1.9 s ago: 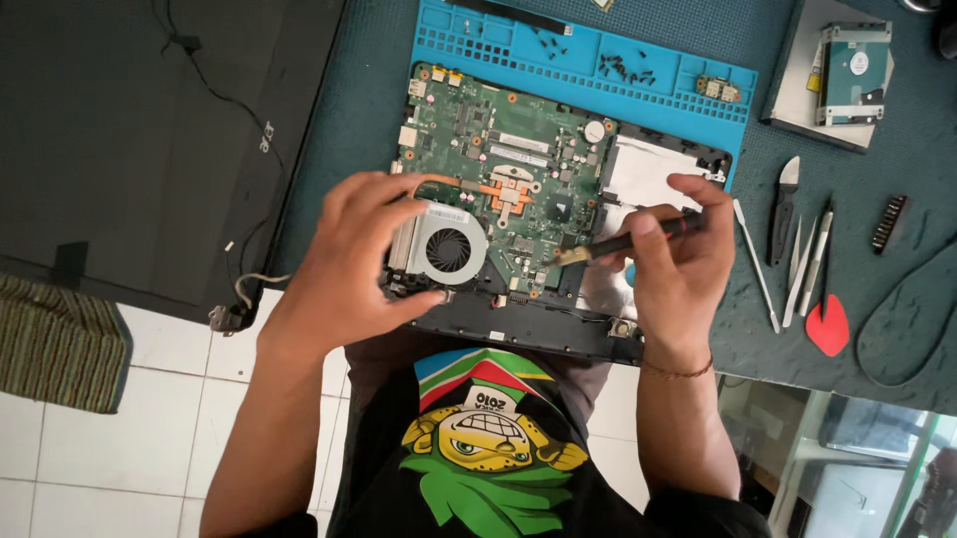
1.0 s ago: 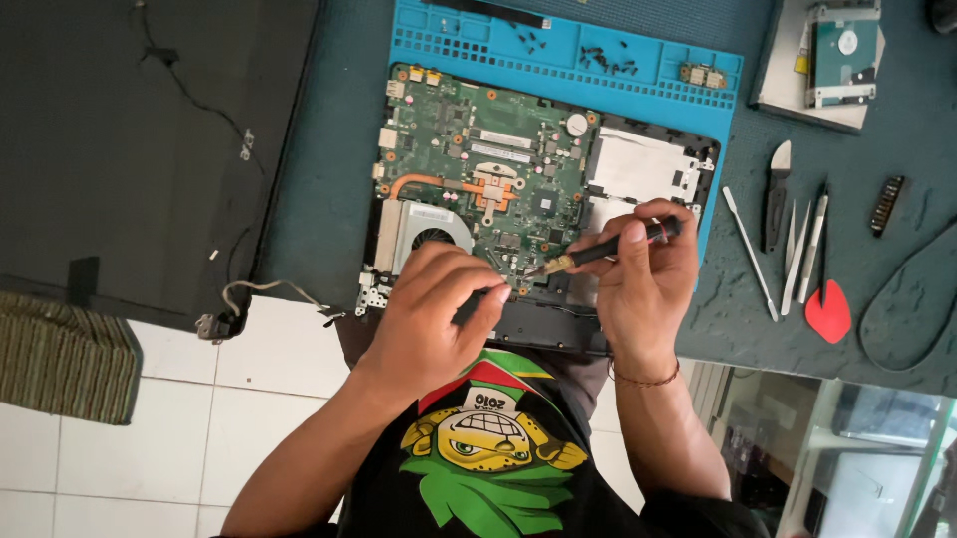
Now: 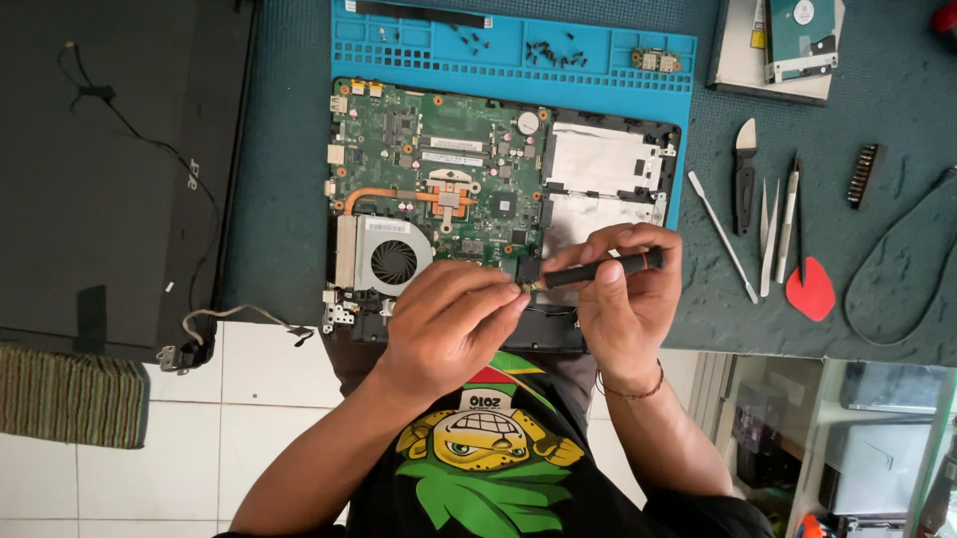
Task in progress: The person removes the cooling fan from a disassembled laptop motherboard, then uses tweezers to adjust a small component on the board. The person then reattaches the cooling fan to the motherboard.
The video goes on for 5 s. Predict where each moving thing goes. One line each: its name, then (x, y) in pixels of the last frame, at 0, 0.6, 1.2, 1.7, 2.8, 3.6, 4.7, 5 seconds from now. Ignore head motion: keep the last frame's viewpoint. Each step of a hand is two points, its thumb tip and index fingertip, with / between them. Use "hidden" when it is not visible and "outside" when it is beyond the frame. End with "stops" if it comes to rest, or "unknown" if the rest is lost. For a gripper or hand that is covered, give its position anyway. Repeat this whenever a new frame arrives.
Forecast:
black and red screwdriver: (595, 271) (602, 298) (637, 308) (650, 289) (665, 218) (667, 222) (675, 230) (678, 232)
left hand: (524, 294)/(521, 294) (539, 293)/(542, 300) (593, 293)/(593, 289) (592, 275)/(579, 276) (383, 59)/(407, 59) (371, 52)/(385, 49) (291, 339)/(322, 273) (323, 333)/(346, 253)
right hand: (615, 264)/(629, 244) (572, 295)/(570, 282) (599, 304)/(607, 290) (615, 282)/(621, 271) (654, 224)/(661, 210) (657, 223)/(665, 206) (676, 237)/(692, 230) (681, 240)/(695, 227)

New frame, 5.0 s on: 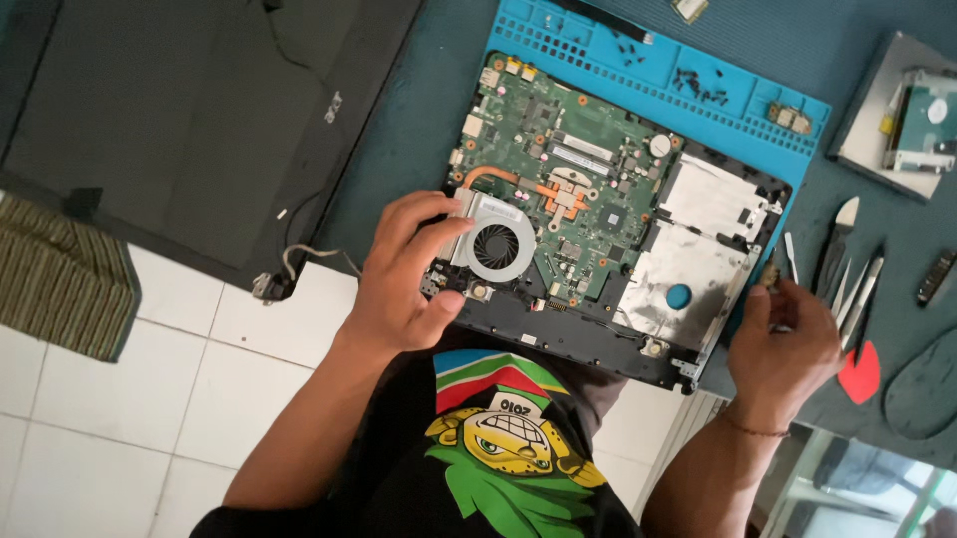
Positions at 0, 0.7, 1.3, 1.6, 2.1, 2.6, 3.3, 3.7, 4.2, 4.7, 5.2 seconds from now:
silver cooling fan: (496, 244) (499, 244) (499, 242) (500, 244) (503, 248) (506, 248) (516, 245) (517, 247) (510, 245) (506, 251) (509, 260)
left hand: (452, 300)/(471, 225) (452, 274)/(465, 196) (445, 262)/(450, 226) (448, 261)/(427, 246) (450, 263)/(426, 250) (454, 264)/(441, 247) (449, 257)/(450, 243) (449, 255)/(450, 247) (445, 248)/(453, 247) (438, 239)/(463, 231) (436, 237)/(460, 232)
right hand: (762, 295)/(778, 286) (492, 277)/(518, 202) (483, 271)/(515, 196) (488, 269)/(514, 191) (486, 275)/(521, 201) (491, 273)/(511, 203) (505, 273)/(525, 235) (508, 276)/(533, 271) (501, 272)/(528, 277) (496, 284)/(525, 284) (504, 292)/(534, 290)

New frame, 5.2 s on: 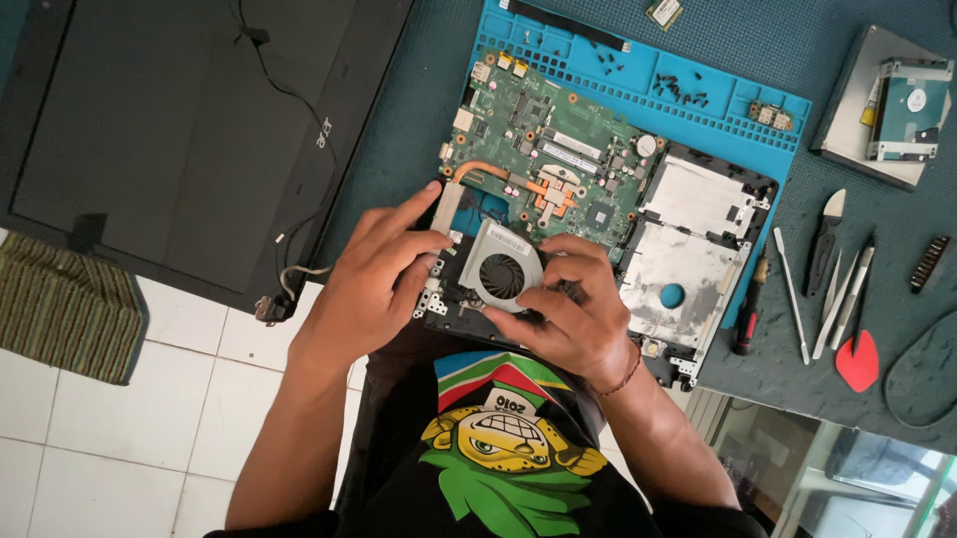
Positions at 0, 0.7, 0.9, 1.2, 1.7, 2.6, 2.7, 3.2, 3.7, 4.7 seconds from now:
silver cooling fan: (501, 271) (507, 267) (506, 270) (502, 269) (516, 254) (590, 282) (592, 284) (644, 315) (691, 305) hidden
left hand: (427, 253)/(450, 247) (468, 303)/(470, 271) (465, 294)/(465, 269) (463, 289)/(457, 284) (460, 288)/(456, 286) (570, 298)/(554, 223) (570, 299)/(551, 227) (630, 328)/(621, 251) (564, 258)/(563, 232) (457, 240)/(431, 244)
right hand: (496, 303)/(525, 300) (498, 299)/(531, 298) (498, 303)/(529, 303) (497, 294)/(527, 298) (523, 270)/(542, 277) (632, 305)/(681, 266) (631, 320)/(700, 259) (615, 343)/(719, 281) (667, 322)/(757, 290) (620, 227)/(660, 199)

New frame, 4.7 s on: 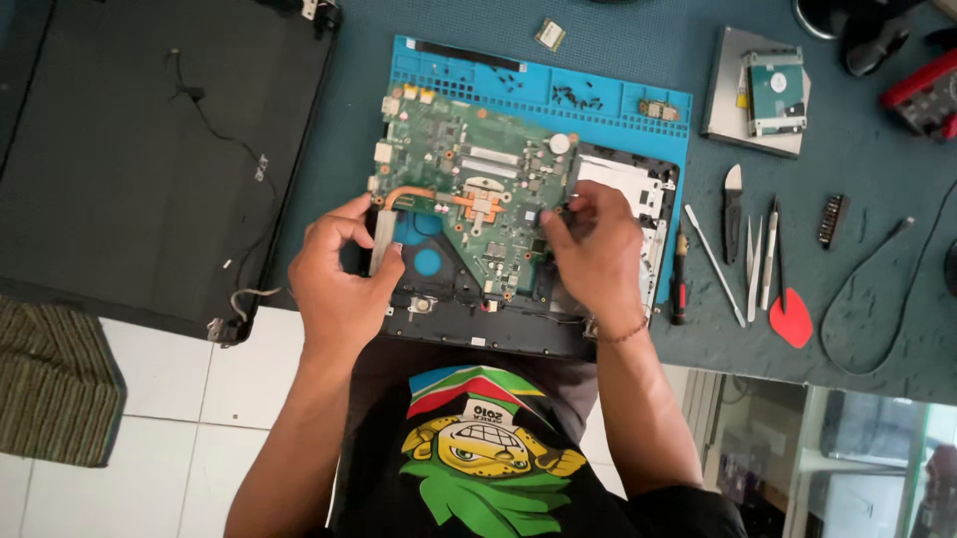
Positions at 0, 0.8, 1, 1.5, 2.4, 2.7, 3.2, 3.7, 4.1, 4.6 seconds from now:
green laptop motherboard: (476, 185) (533, 163) (538, 165) (531, 174) (559, 241) (546, 260) (534, 265) (547, 272) (539, 269) (537, 265)
left hand: (392, 247)/(366, 251) (412, 225)/(372, 220) (419, 232)/(376, 213) (405, 216)/(372, 188) (410, 211)/(425, 199) (402, 234)/(423, 231) (408, 242)/(423, 246) (426, 259)/(443, 276) (416, 256)/(435, 264) (413, 243)/(426, 250)
right hand: (546, 222)/(575, 192) (609, 202)/(642, 172) (603, 204)/(631, 173) (616, 205)/(649, 178) (633, 215)/(663, 220) (644, 238)/(651, 241) (619, 250)/(632, 237) (649, 256)/(647, 225) (644, 254)/(644, 226) (631, 257)/(642, 230)

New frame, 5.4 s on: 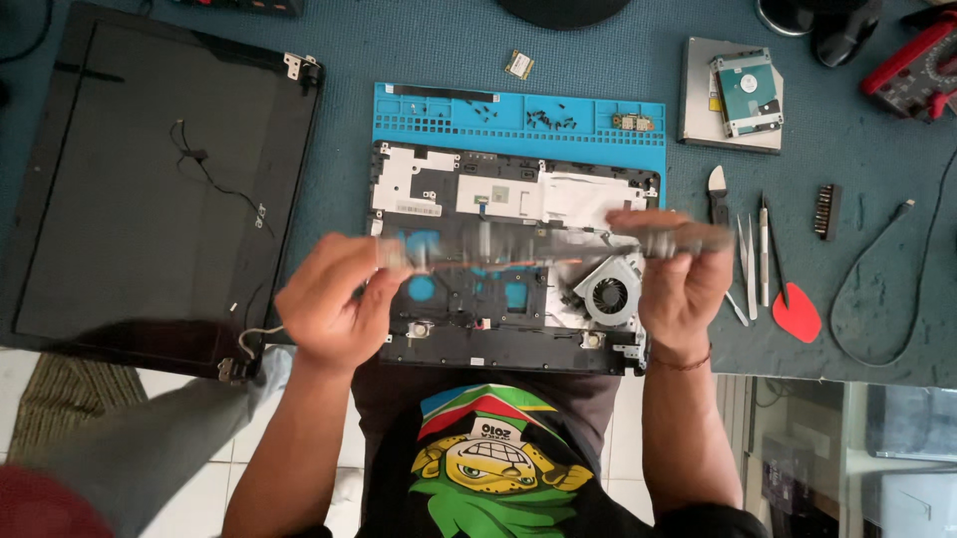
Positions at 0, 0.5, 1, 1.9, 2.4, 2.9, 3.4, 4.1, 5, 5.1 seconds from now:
green laptop motherboard: (546, 247) (532, 191) (526, 177) (561, 168) (507, 240) (591, 198) (573, 194) (592, 175) (553, 183) (548, 183)
left hand: (400, 261)/(399, 252) (407, 225)/(397, 193) (402, 212)/(387, 160) (424, 236)/(405, 196) (415, 294)/(399, 251) (371, 276)/(387, 285) (379, 215)/(395, 195) (412, 273)/(396, 258) (406, 281)/(405, 262) (407, 279)/(403, 260)
right hand: (678, 251)/(648, 233) (659, 214)/(643, 212) (642, 212)/(631, 207) (663, 208)/(649, 206) (615, 242)/(606, 239) (685, 232)/(675, 231) (669, 228)/(661, 231) (683, 216)/(670, 223) (654, 220)/(647, 217) (650, 219)/(642, 215)

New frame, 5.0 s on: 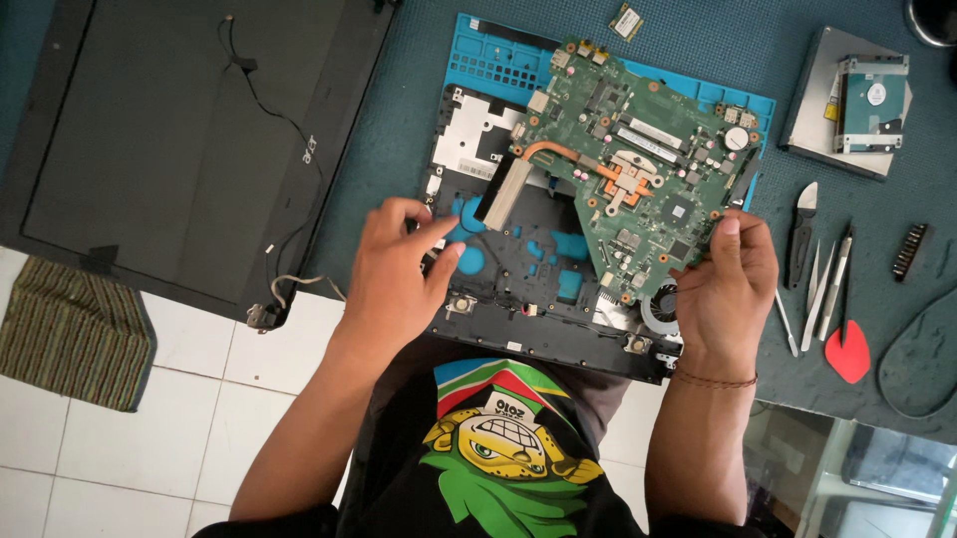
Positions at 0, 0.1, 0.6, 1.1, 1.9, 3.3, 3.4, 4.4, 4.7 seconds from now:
silver cooling fan: (661, 306) (661, 306) (661, 306) (661, 306) (661, 306) (665, 293) (682, 300) hidden hidden
green laptop motherboard: (628, 163) (623, 162) (598, 146) (607, 161) (573, 175) (530, 176) stops
silver tweezers: (816, 297) (816, 297) (816, 297) (816, 297) (816, 297) (816, 297) (816, 297) (816, 334) (776, 341)
left hand: (459, 247)/(460, 226) (460, 245)/(458, 223) (404, 219)/(415, 193) (425, 211)/(427, 193) (416, 220)/(415, 187) (670, 322)/(654, 305) (725, 353)/(719, 327) (869, 314)/(865, 316) (796, 318)/(783, 316)
right hand: (736, 228)/(728, 221) (732, 225)/(723, 218) (706, 205)/(697, 197) (723, 218)/(716, 213) (660, 206)/(662, 205) (697, 301)/(710, 316) (766, 324)/(776, 333) (844, 340)/(864, 333) (782, 340)/(793, 326)

